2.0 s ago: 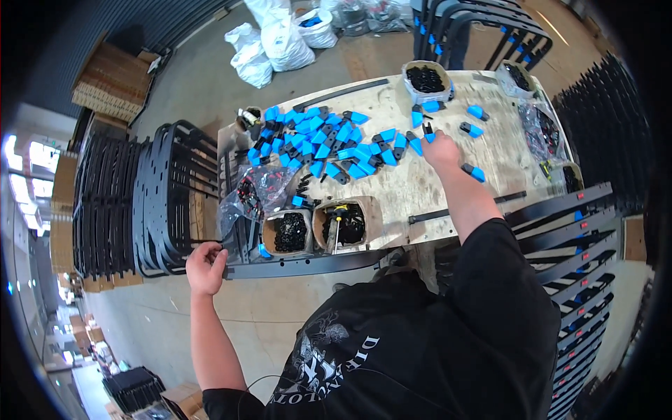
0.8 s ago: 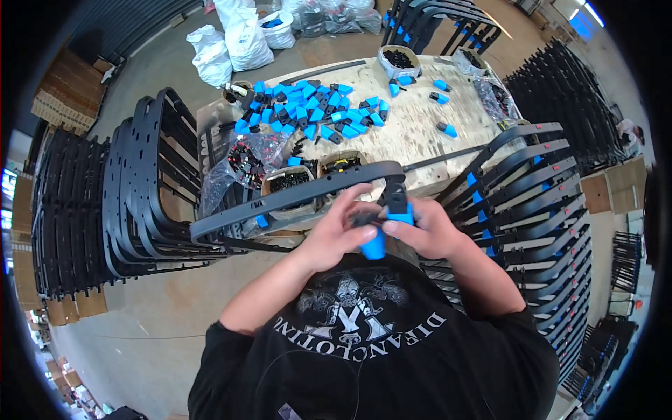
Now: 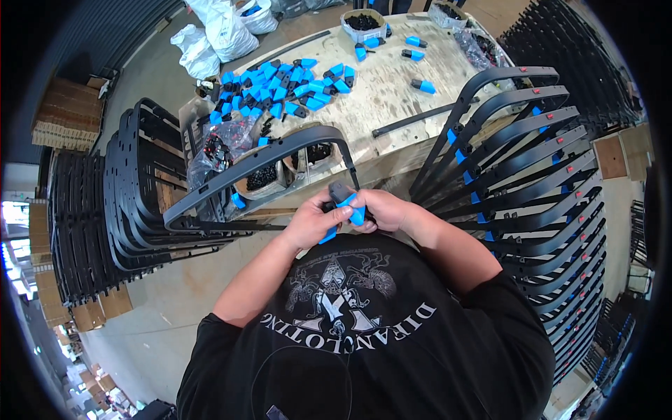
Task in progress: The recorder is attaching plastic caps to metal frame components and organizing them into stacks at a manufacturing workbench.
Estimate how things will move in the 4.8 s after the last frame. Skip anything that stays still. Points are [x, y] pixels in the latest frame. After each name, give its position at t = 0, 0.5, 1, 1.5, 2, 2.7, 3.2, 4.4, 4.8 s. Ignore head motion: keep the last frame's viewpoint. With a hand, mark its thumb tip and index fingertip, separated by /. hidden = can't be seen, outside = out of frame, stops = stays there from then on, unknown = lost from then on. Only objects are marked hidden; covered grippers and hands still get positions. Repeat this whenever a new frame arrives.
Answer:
blue and black plastic cap: [349, 204] [338, 208] [327, 199] [338, 198] [360, 190] [358, 182] [355, 177] stops
blue and black plastic cap: [328, 229] [324, 230] [322, 220] [329, 223] [342, 219] [341, 215] [339, 218] hidden [339, 204]
left hand: [351, 212]/[354, 197] [341, 212]/[338, 200] [332, 200]/[327, 189] [341, 198]/[339, 191] [367, 189]/[359, 195] [363, 185]/[357, 183] [358, 191]/[355, 187] [340, 181]/[340, 182] [344, 172]/[346, 176]
right hand: [351, 203]/[341, 213] [376, 192]/[360, 182] [370, 174]/[361, 179] [371, 171]/[367, 180] [374, 166]/[372, 168] [363, 163]/[363, 166] [357, 165]/[361, 171] [360, 172]/[360, 182] [357, 170]/[363, 168]

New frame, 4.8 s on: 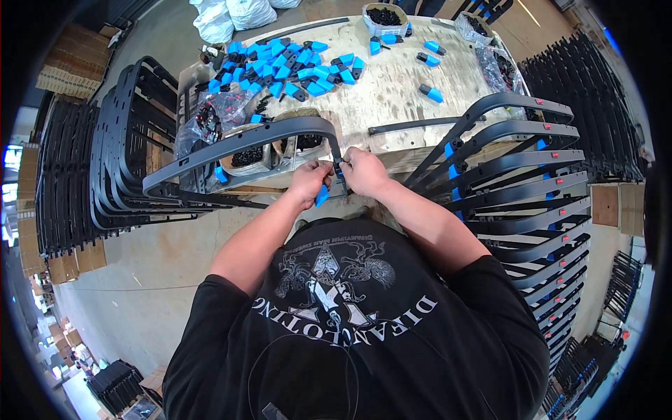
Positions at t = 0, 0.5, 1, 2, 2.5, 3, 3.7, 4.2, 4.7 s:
blue and black plastic cap: [321, 194] [322, 197] [317, 194] hidden hidden [187, 222] [209, 218] [209, 207] [206, 208]
left hand: [331, 165]/[332, 169] [330, 160]/[332, 173] [330, 172]/[329, 169] [332, 169]/[327, 171] [267, 215]/[267, 200] [170, 203]/[182, 211] [182, 206]/[188, 207] [184, 202]/[190, 205] [183, 201]/[187, 205]
right hand: [344, 166]/[351, 164] [344, 166]/[350, 164] [343, 168]/[349, 165] [345, 168]/[353, 167] [277, 176]/[263, 193] [188, 238]/[192, 225] [207, 226]/[207, 215] [206, 222]/[210, 204] [203, 219]/[210, 201]

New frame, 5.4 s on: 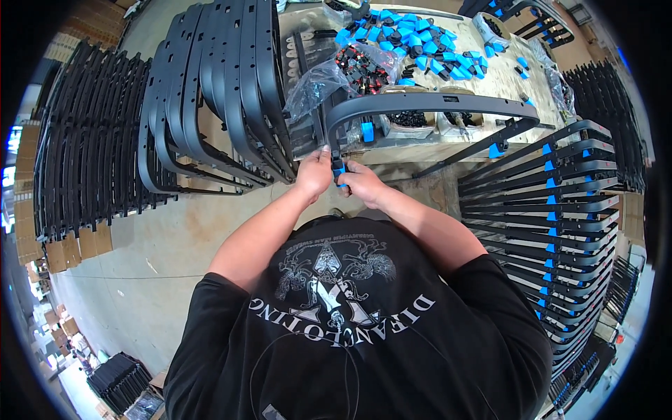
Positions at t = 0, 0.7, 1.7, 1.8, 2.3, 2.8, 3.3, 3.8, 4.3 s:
blue and black plastic cap: [339, 172] [339, 160] stops
left hand: [327, 147]/[329, 162] [351, 189]/[350, 179] [332, 160]/[323, 167] [331, 160]/[322, 167] [330, 160]/[323, 167] [331, 162]/[325, 167] [331, 160]/[322, 167] [331, 159]/[322, 166] [326, 165]/[322, 167]
right hand: [337, 180]/[334, 169] [368, 157]/[346, 167] [342, 158]/[342, 155] [342, 158]/[343, 161] [339, 146]/[344, 166] [347, 140]/[348, 169] [340, 153]/[338, 164] [341, 146]/[338, 158] [450, 122]/[452, 119]

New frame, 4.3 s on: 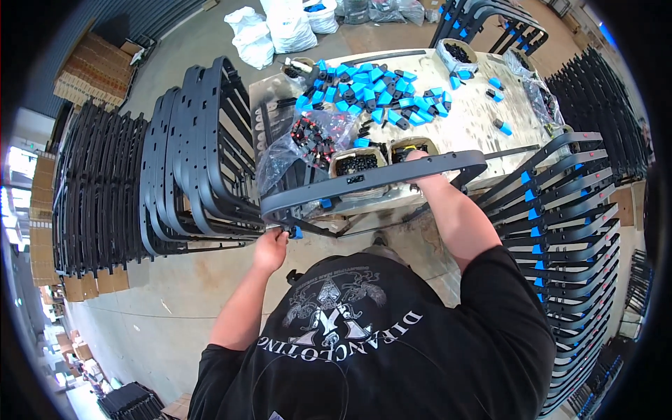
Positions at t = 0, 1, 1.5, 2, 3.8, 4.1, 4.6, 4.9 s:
metal ratchet wrench: hidden [363, 255] [375, 275] [384, 284] [301, 253] [304, 255] stops
left hand: [286, 235]/[285, 236] [275, 247]/[270, 239] [275, 225]/[275, 226] [273, 226]/[273, 226] [280, 226]/[282, 227] stops
right hand: [407, 174]/[410, 169] [357, 252]/[350, 252] [369, 266]/[365, 262] [377, 280]/[375, 275] [296, 238]/[299, 241] [291, 241]/[293, 244] [295, 252]/[301, 254] [298, 246]/[304, 246]

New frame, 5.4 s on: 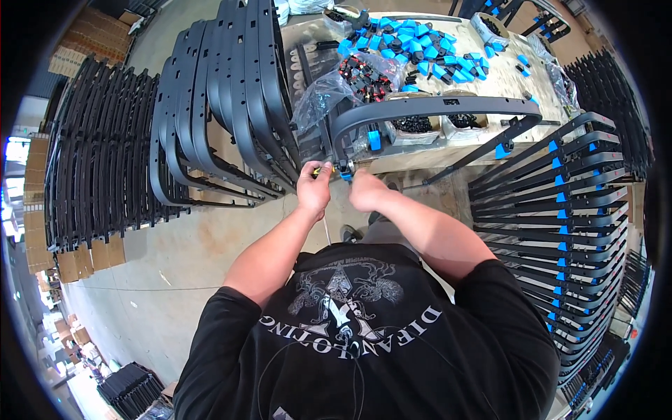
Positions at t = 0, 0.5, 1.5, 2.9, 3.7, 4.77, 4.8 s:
yellow and black T-handle hex key: [320, 174] [316, 178] [318, 176] [315, 176] [302, 184] [502, 163] [504, 163]
metal ratchet wrench: [352, 176] [352, 201] [354, 200] [354, 192] [429, 199] [485, 150] [486, 151]
left hand: [328, 163]/[325, 167] [322, 170]/[321, 173] [326, 166]/[323, 168] [333, 189]/[329, 191] [321, 179]/[314, 184] [492, 158]/[492, 154] [493, 157]/[493, 154]
right hand: [352, 186]/[361, 182] [339, 187]/[340, 195] [342, 194]/[347, 200] [348, 211]/[362, 190] [422, 205]/[420, 205] [503, 167]/[494, 160] [506, 167]/[498, 158]

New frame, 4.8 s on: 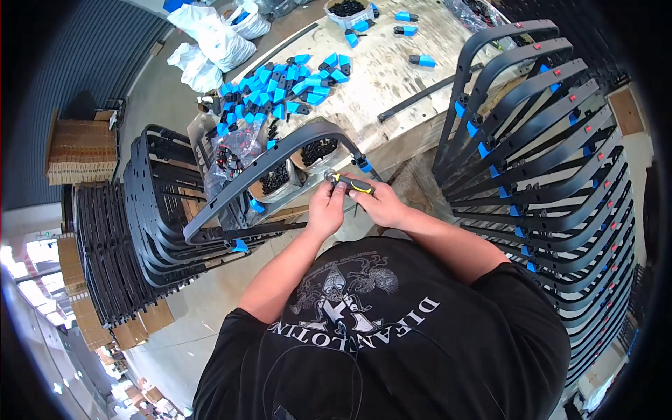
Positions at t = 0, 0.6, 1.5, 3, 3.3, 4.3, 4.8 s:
yellow and black T-handle hex key: [355, 186] [384, 148] [380, 145] [382, 153] stops
metal ratchet wrench: [332, 182] [348, 199] [353, 189] [372, 201] [373, 197] stops
left hand: [342, 185]/[348, 177] [356, 177]/[350, 169] [357, 172]/[362, 172] [372, 190]/[369, 190] [374, 181]/[377, 183] [377, 186]/[366, 185] [377, 184]/[366, 183]
right hand: [355, 191]/[348, 183] [385, 146]/[382, 147] [380, 140]/[380, 143] [377, 141]/[386, 162] [381, 139]/[387, 153] [371, 150]/[389, 148] [379, 168]/[387, 168]

